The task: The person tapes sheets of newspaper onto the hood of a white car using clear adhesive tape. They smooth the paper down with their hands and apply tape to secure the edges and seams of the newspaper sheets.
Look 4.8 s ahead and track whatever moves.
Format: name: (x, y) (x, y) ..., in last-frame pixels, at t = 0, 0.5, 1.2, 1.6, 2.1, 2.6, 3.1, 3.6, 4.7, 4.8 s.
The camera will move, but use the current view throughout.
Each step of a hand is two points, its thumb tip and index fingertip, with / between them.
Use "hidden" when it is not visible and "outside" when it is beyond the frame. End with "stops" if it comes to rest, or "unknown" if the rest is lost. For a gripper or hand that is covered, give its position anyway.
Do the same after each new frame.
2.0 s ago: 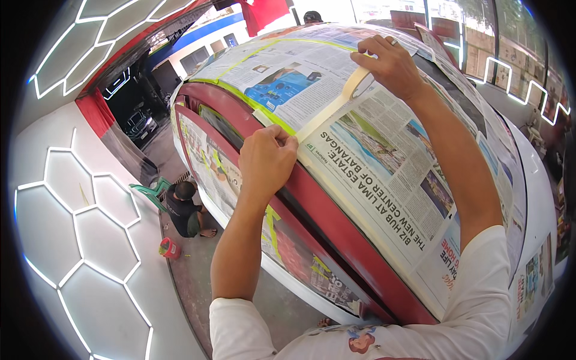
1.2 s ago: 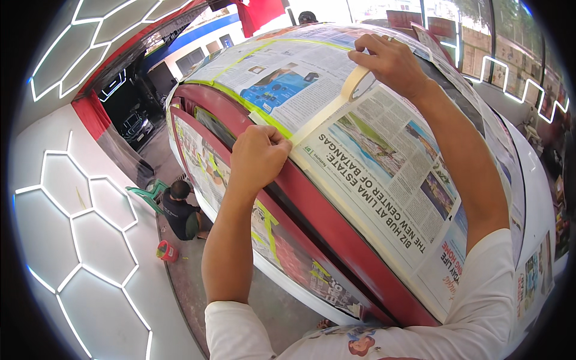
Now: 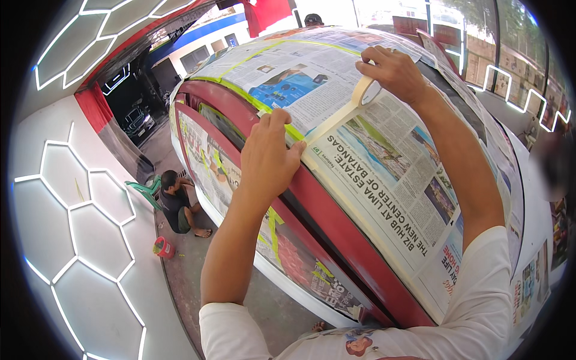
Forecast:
roll of cream masking tape: (367, 90) (369, 88) (411, 70) (413, 73) (406, 73) (401, 75) (397, 77) (394, 79) (404, 67) (404, 62)
left hand: (297, 144)/(290, 125) (329, 172)/(315, 133) (326, 175)/(314, 135) unknown
right hand: (367, 70)/(363, 67) (370, 71)/(362, 66) (413, 57)/(408, 45) (416, 68)/(397, 62) (407, 72)/(388, 75) (400, 80)/(389, 81) (396, 83)/(386, 83) (394, 85)/(382, 84) (406, 65)/(399, 55) (404, 56)/(399, 47)

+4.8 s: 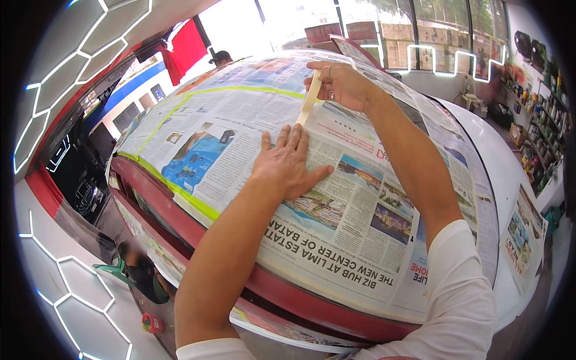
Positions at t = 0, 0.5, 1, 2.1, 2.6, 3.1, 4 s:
roll of cream masking tape: (316, 84) (324, 78) (333, 78) (336, 78) (334, 76) (331, 78) (337, 66)
right hand: (314, 78)/(308, 68) (314, 84)/(315, 71) (320, 80)/(314, 75) (324, 92)/(319, 78) (326, 93)/(315, 81) (322, 97)/(313, 87) (323, 82)/(311, 64)

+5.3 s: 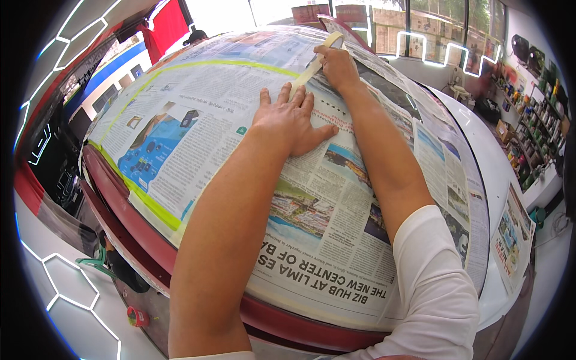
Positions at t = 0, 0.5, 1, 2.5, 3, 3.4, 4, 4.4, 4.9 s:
roll of cream masking tape: (332, 44) (330, 48) (333, 48) (347, 32) (355, 24) (376, 26) (385, 27) (389, 29) (383, 32)
newspaper sheet with Biz Hub headline: (373, 200) (373, 200) (373, 200) (373, 200) (418, 199) (421, 197) (426, 200) (426, 200) (421, 198)
right hand: (322, 59)/(314, 49) (321, 64)/(311, 54) (328, 55)/(316, 45) (340, 50)/(340, 35) (352, 40)/(357, 32) (368, 44)/(358, 19) (380, 43)/(366, 29) (376, 37)/(363, 34) (372, 42)/(364, 37)

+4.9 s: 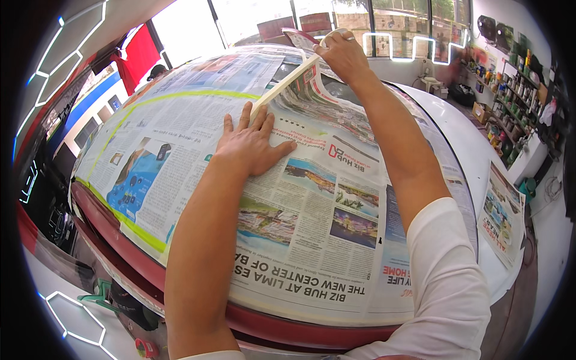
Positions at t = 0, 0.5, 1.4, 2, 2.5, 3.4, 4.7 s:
roll of cream masking tape: (337, 40) (339, 45) (348, 37) (351, 34) hidden hidden hidden
left hand: (293, 145)/(267, 114) (285, 139)/(269, 108) (317, 74)/(310, 54) (330, 59)/(323, 60) (334, 46)/(327, 43) (334, 55)/(329, 42) (337, 40)/(337, 39)
right hand: (327, 52)/(320, 49) (328, 53)/(318, 45) (344, 48)/(343, 41) (349, 43)/(349, 40) (351, 51)/(345, 42) (361, 42)/(354, 38) (349, 53)/(345, 50)

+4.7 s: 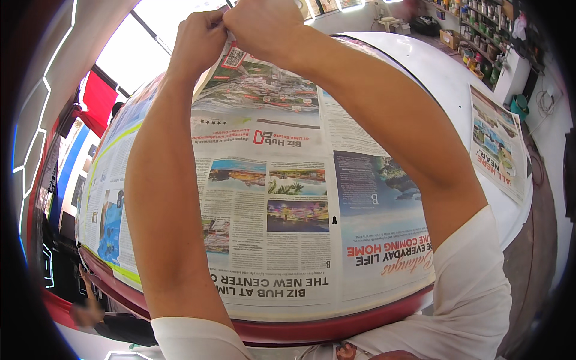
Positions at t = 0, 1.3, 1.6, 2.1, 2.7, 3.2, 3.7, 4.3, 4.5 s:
roll of cream masking tape: hidden (286, 41) (270, 72) (268, 72) (267, 70) (385, 131) (474, 181) (439, 212) (441, 219)
left hand: (225, 21)/(229, 18) (197, 41)/(214, 10) (206, 25)/(206, 7) (169, 57)/(161, 29) (218, 141)/(202, 121) (224, 107)/(208, 91) (219, 85)/(205, 77) (221, 84)/(205, 76) (222, 80)/(206, 71)
right hand: (239, 29)/(236, 27) (271, 52)/(257, 31) (245, 124)/(236, 106) (239, 119)/(239, 102) (232, 107)/(238, 94) (367, 208)/(358, 166) (453, 215)/(458, 191) (428, 255)/(424, 235) (426, 258)/(422, 240)

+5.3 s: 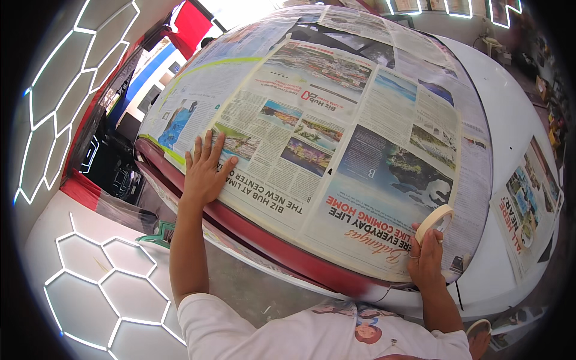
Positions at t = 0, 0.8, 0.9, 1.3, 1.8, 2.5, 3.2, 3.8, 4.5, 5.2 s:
roll of cream masking tape: (434, 227) (284, 62) (282, 52) (308, 30) (307, 35) (512, 199) (437, 232) (441, 234) (452, 247) (371, 310)
left hand: (235, 160)/(221, 134) (219, 161)/(208, 135) (218, 164)/(206, 136) (219, 169)/(206, 139) (219, 167)/(204, 136) (292, 210)/(302, 165) (278, 195)/(280, 152) (172, 156)/(170, 141) (174, 162)/(170, 149) (186, 352)/outside
right hand: (412, 240)/(424, 225) (294, 75)/(283, 65) (289, 58)/(279, 51) (312, 34)/(307, 27) (312, 34)/(305, 29) (519, 175)/(519, 178) (404, 250)/(419, 229) (410, 251)/(423, 233) (431, 261)/(435, 246) (393, 324)/(410, 292)

